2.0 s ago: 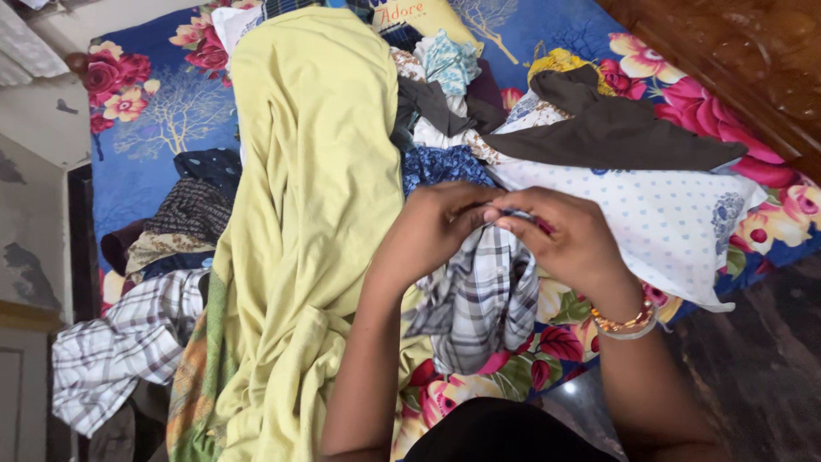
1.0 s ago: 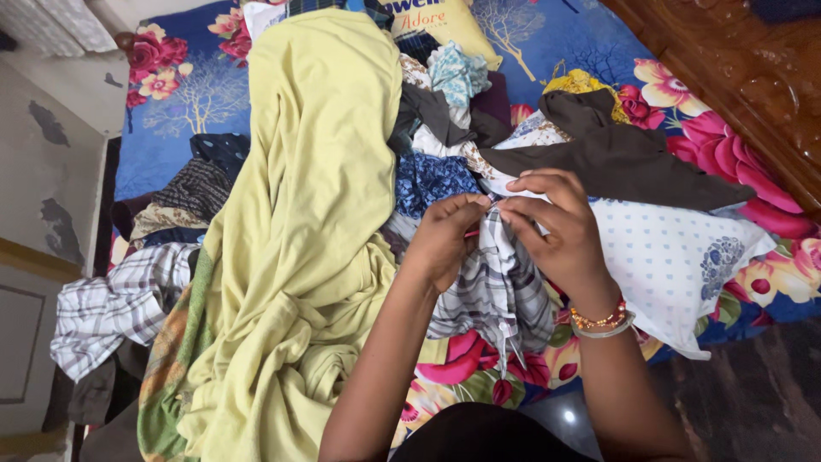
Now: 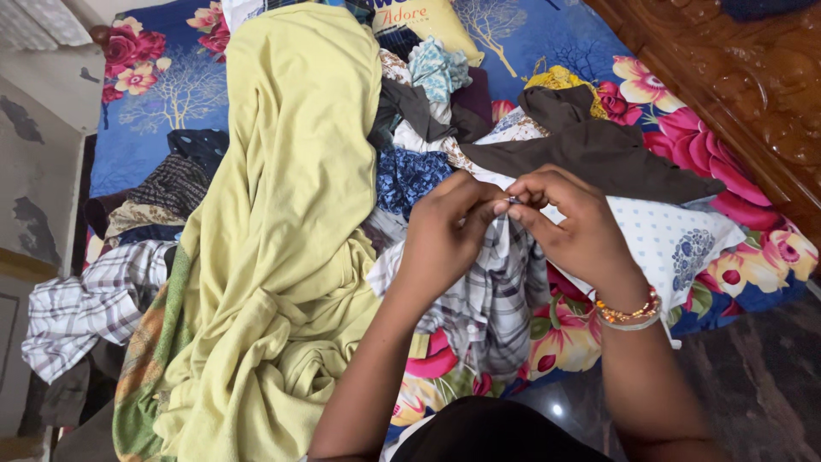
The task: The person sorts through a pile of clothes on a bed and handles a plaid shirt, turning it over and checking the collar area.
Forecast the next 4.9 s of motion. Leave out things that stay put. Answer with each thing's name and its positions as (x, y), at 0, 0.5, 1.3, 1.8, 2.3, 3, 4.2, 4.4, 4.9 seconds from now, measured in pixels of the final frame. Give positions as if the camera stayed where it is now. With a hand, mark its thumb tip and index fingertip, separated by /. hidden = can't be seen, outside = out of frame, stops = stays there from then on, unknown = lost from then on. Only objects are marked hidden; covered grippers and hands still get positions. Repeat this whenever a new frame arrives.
white and grey plaid shirt: (494, 293) (489, 278) (471, 290) (469, 282) (488, 298) (490, 273) (445, 292) (439, 290) (445, 297)
left hand: (506, 209)/(504, 201) (493, 200)/(493, 187) (476, 201)/(486, 198) (492, 207)/(489, 213) (505, 219)/(503, 209) (488, 198)/(493, 189) (427, 179)/(425, 178) (423, 170)/(419, 164) (440, 266)/(423, 263)
right hand: (510, 213)/(511, 195) (513, 195)/(520, 191) (507, 211)/(511, 202) (510, 216)/(510, 206) (516, 230)/(519, 203) (518, 199)/(525, 194) (476, 262)/(468, 219) (493, 226)/(459, 224) (471, 238)/(471, 232)

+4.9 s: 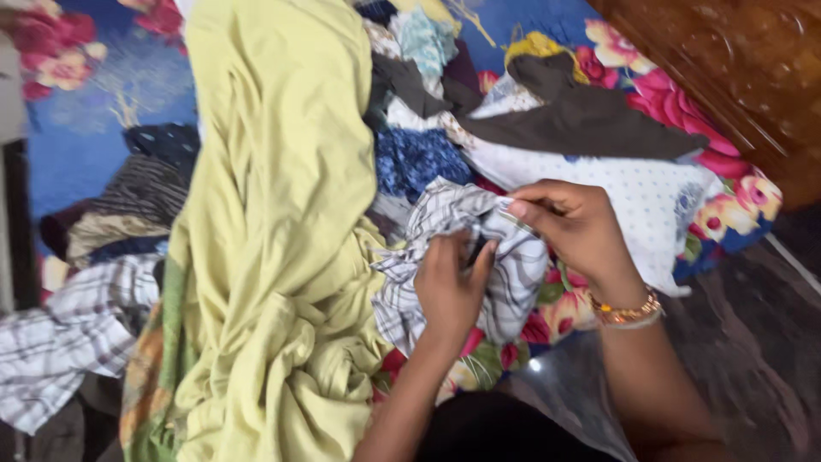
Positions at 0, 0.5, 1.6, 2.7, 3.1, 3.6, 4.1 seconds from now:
white and grey plaid shirt: (494, 269) (488, 269) (548, 271) (474, 299) (460, 304) (473, 310) (460, 318)
left hand: (484, 237)/(464, 237) (467, 234)/(452, 229) (526, 213)/(528, 208) (487, 220)/(473, 221) (475, 219)/(481, 220) (487, 211)/(499, 214) (493, 237)/(503, 208)
right hand: (518, 206)/(515, 198) (536, 185)/(536, 180) (550, 184)/(551, 160) (501, 203)/(517, 176) (496, 219)/(505, 205) (499, 231)/(527, 195) (513, 233)/(533, 217)

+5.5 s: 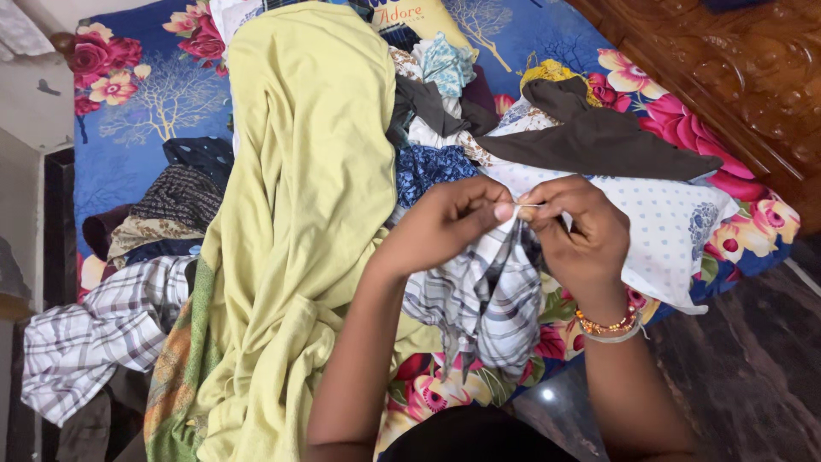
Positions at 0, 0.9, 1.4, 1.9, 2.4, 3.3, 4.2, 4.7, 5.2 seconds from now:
white and grey plaid shirt: (488, 293) (479, 290) (486, 296) (500, 278) (534, 268) (581, 303) (427, 316) (445, 310) (464, 323)
left hand: (509, 209)/(510, 215) (496, 230)/(475, 244) (463, 220)/(475, 224) (474, 196)/(476, 204) (524, 220)/(523, 208) (585, 231)/(597, 194) (456, 230)/(457, 209) (462, 221)/(470, 218) (481, 237)/(485, 224)
right hand: (534, 201)/(554, 205) (538, 221)/(535, 198) (513, 233)/(499, 218) (533, 234)/(527, 222) (572, 230)/(567, 222) (595, 224)/(597, 212) (475, 238)/(469, 223) (482, 233)/(478, 221) (504, 236)/(509, 229)

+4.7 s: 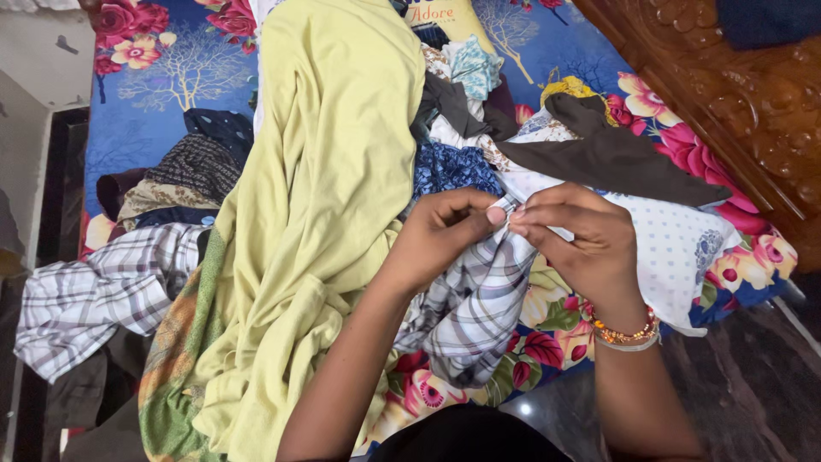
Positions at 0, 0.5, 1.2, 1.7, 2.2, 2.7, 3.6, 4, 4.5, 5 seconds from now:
white and grey plaid shirt: (472, 302) (494, 314) (504, 315) (499, 297) (491, 319) (495, 303) (479, 304) (475, 281) (452, 275) (444, 279)
left hand: (498, 217)/(504, 216) (522, 232)/(526, 220) (514, 240)/(542, 214) (515, 218)/(518, 208) (516, 216)/(510, 215) (506, 193)/(512, 191) (485, 205)/(474, 239) (467, 203)/(473, 201) (450, 166)/(452, 155) (382, 138)/(385, 126)
right hand: (517, 230)/(517, 217) (539, 236)/(547, 228) (533, 243)/(537, 211) (522, 222)/(526, 205) (525, 218)/(530, 201) (531, 211)/(545, 208) (538, 230)/(534, 222) (527, 214)/(539, 199) (473, 264)/(480, 255) (503, 344)/(500, 327)

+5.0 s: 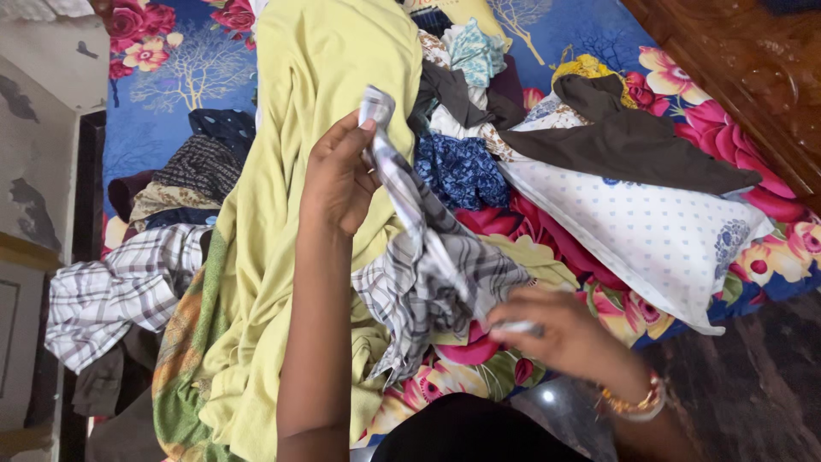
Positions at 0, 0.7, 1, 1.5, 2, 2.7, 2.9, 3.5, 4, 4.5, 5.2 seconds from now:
white and grey plaid shirt: (436, 269) (474, 281) (476, 286) (481, 292) (502, 275) (531, 276) (523, 281) (460, 313) (430, 313) (448, 307) (535, 290)
left hand: (369, 127)/(374, 114) (470, 241)/(501, 152) (513, 247)/(517, 163) (521, 229)/(506, 189) (521, 212)/(509, 174) (533, 203)/(518, 167) (538, 210)/(527, 171) (500, 230)/(514, 184) (480, 246)/(514, 202) (500, 227)/(518, 184) (602, 213)/(625, 181)
right hand: (499, 335)/(495, 318) (545, 238)/(552, 227) (542, 225)/(547, 221) (528, 198)/(537, 181) (544, 223)/(545, 204) (568, 222)/(567, 213) (562, 223)/(562, 213) (529, 242)/(519, 234) (495, 256)/(514, 231) (517, 235)/(529, 234) (631, 237)/(631, 224)

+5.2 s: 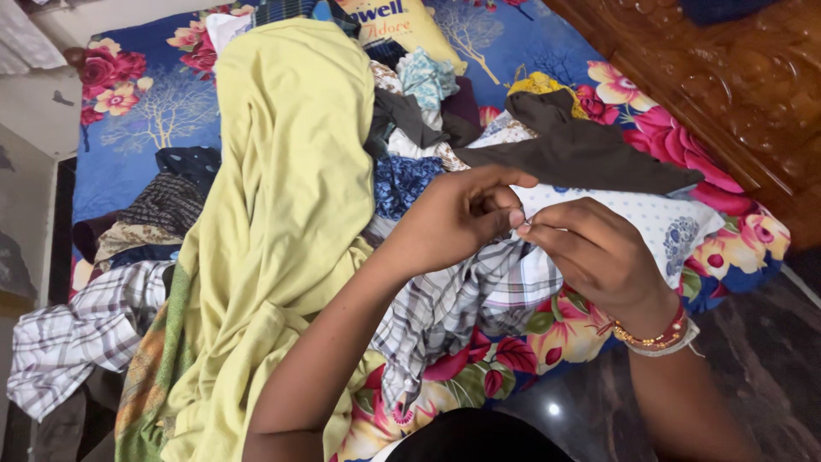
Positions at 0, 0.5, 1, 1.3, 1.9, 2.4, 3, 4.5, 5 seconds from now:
white and grey plaid shirt: (455, 298) (490, 300) (503, 306) (501, 302) (498, 300) (502, 305) (497, 306) (491, 292) (488, 283)
left hand: (513, 218)/(531, 187) (546, 231)/(569, 190) (548, 237)/(573, 184) (537, 221)/(544, 178) (538, 212)/(525, 201) (559, 225)/(541, 205) (541, 245)/(544, 213) (531, 207)/(543, 179) (513, 198)/(523, 155)
right hand: (538, 239)/(531, 226) (547, 236)/(569, 217) (552, 248)/(560, 214) (547, 235)/(561, 216) (553, 227)/(573, 227) (576, 247)/(581, 240) (579, 243)/(566, 228) (546, 214)/(558, 199) (522, 205)/(534, 182)

